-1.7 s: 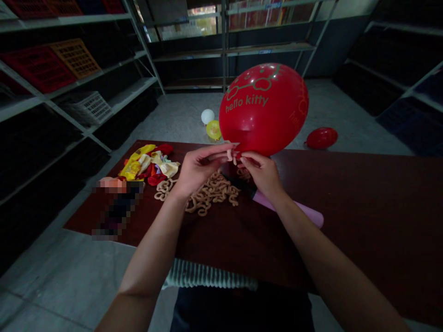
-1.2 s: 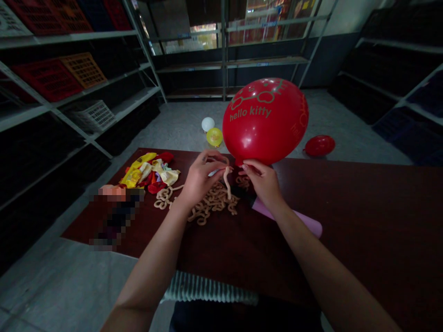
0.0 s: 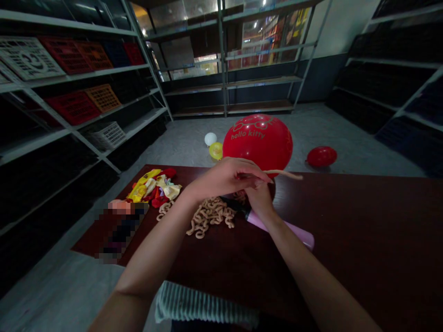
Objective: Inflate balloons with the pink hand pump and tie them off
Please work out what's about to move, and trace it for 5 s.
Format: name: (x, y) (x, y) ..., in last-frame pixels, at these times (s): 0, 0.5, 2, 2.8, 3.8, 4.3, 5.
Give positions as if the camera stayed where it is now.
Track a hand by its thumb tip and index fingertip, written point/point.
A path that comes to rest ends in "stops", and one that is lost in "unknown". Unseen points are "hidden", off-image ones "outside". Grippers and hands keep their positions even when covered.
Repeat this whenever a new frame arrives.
red Hello Kitty balloon: (258, 145) (248, 149) (232, 143) (244, 121) (237, 124) (226, 137) (217, 147)
short beige string: (280, 172) (243, 170) (240, 157) (232, 148) (234, 158) (236, 158) (230, 153)
left hand: (255, 180)/(269, 183) (240, 186)/(247, 171) (236, 157)/(241, 156) (235, 145)/(235, 143) (235, 148)/(236, 145) (230, 155)/(235, 153) (226, 146)/(231, 150)
right hand: (240, 181)/(236, 178) (237, 182)/(234, 176) (250, 154)/(246, 159) (221, 169)/(218, 162) (232, 162)/(229, 169) (239, 157)/(242, 171) (238, 153)/(237, 161)

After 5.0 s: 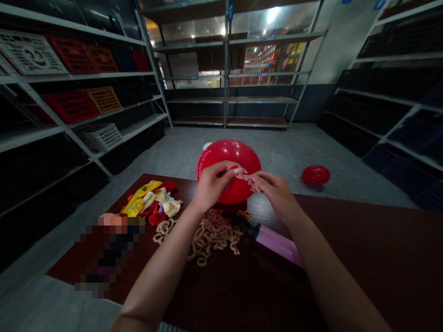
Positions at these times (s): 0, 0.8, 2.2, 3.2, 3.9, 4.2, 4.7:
red Hello Kitty balloon: (229, 168) (242, 157) (256, 130) (257, 157) (261, 147) (258, 137) (265, 143)
short beige string: (243, 176) (246, 176) (257, 147) (249, 157) (241, 157) (242, 154) (251, 148)
left hand: (241, 170)/(245, 173) (239, 170)/(238, 175) (255, 151)/(259, 146) (247, 165)/(251, 166) (244, 155)/(246, 151) (239, 151)/(240, 143) (254, 163)/(255, 156)
right hand: (251, 176)/(248, 184) (249, 176)/(245, 178) (252, 158)/(249, 158) (245, 169)/(244, 166) (233, 177)/(234, 175) (240, 168)/(238, 169) (257, 161)/(254, 165)

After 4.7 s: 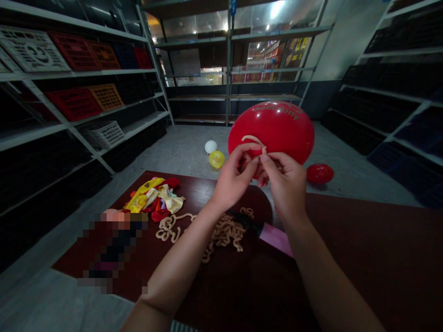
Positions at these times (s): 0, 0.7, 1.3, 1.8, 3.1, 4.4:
red Hello Kitty balloon: (271, 136) (253, 144) (262, 146) (259, 141) (256, 141) (264, 137)
short beige string: (256, 142) (250, 155) (256, 152) (255, 153) (258, 155) (235, 154)
left hand: (259, 158)/(260, 151) (251, 158)/(251, 161) (259, 158)/(257, 154) (258, 158)/(256, 156) (259, 159)/(258, 155) (223, 138)/(224, 150)
right hand: (262, 155)/(259, 160) (258, 162)/(252, 161) (259, 156)/(257, 156) (258, 156)/(257, 156) (261, 155)/(260, 157) (245, 163)/(242, 170)

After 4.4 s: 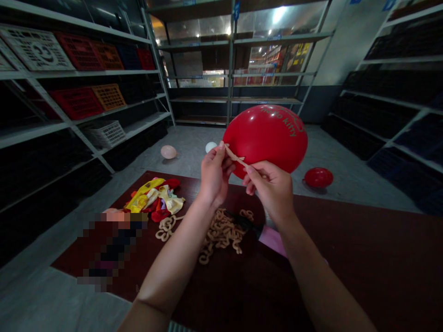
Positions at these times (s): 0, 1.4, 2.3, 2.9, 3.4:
red Hello Kitty balloon: (265, 141) (254, 110) (211, 161) stops
short beige string: (236, 158) (241, 165) hidden hidden hidden
yellow Hello Kitty balloon: (138, 200) (138, 200) (138, 200) (103, 230) (10, 248)
left hand: (225, 142)/(226, 154) (233, 152)/(245, 155) (193, 159)/(191, 148) (141, 212)/(138, 204) (119, 189)/(122, 188)
right hand: (246, 167)/(243, 173) (265, 179)/(261, 172) (259, 219)/(252, 216) (179, 237)/(175, 233) (182, 235)/(180, 231)

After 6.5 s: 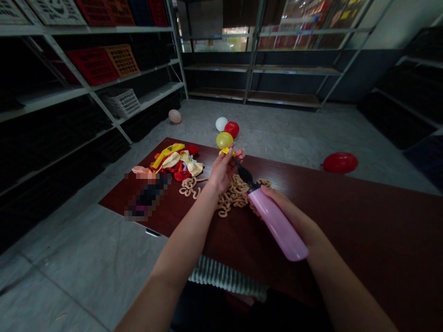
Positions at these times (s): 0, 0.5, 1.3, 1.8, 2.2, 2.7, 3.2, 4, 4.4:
yellow Hello Kitty balloon: (226, 151) (231, 153) (236, 154) (235, 157) (222, 163) (211, 161) (193, 162) (184, 155) (194, 155)
pink hand pump: (273, 218) (275, 217) (281, 215) (277, 217) (264, 215) (251, 188) (248, 184) (269, 192) (265, 192)
left hand: (232, 150)/(235, 143) (241, 153)/(244, 146) (249, 156)/(251, 148) (246, 153)/(258, 155) (239, 150)/(249, 154) (228, 148)/(234, 155) (199, 143)/(210, 161) (203, 143)/(206, 164) (215, 148)/(218, 168)
right hand: (261, 187)/(252, 197) (264, 185)/(252, 193) (266, 183)/(253, 192) (262, 184)/(252, 195) (251, 201)/(245, 195) (252, 202)/(252, 185) (255, 192)/(261, 178) (271, 198)/(272, 185) (265, 201)/(267, 183)

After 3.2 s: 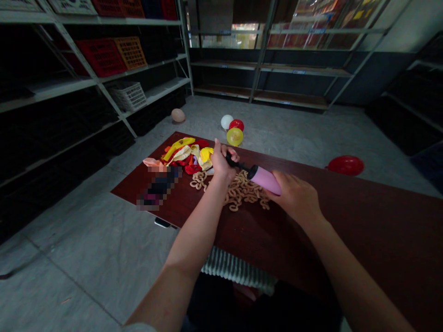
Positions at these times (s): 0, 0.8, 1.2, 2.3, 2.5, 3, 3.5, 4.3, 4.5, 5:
yellow Hello Kitty balloon: (206, 155) (199, 147) (209, 148) (190, 147) (185, 145) (199, 146) (213, 148) (182, 145) (177, 143) (186, 143)
pink hand pump: (262, 179) (280, 187) (275, 188) (280, 182) (284, 181) (279, 187) (273, 188) (285, 183) (287, 182) (288, 185)
left hand: (213, 137)/(224, 155) (217, 136)/(220, 157) (229, 142)/(232, 162) (209, 140)/(217, 156) (205, 138)/(213, 155) (218, 141)/(224, 160) (233, 144)/(240, 166) (206, 138)/(213, 155) (202, 135)/(210, 154) (210, 136)/(219, 158)
right hand: (267, 187)/(272, 174) (282, 195)/(284, 182) (276, 198)/(279, 180) (287, 189)/(291, 176) (288, 190)/(292, 177) (280, 196)/(284, 181) (272, 196)/(278, 179) (289, 190)/(294, 175) (292, 188)/(296, 175) (289, 192)/(293, 177)

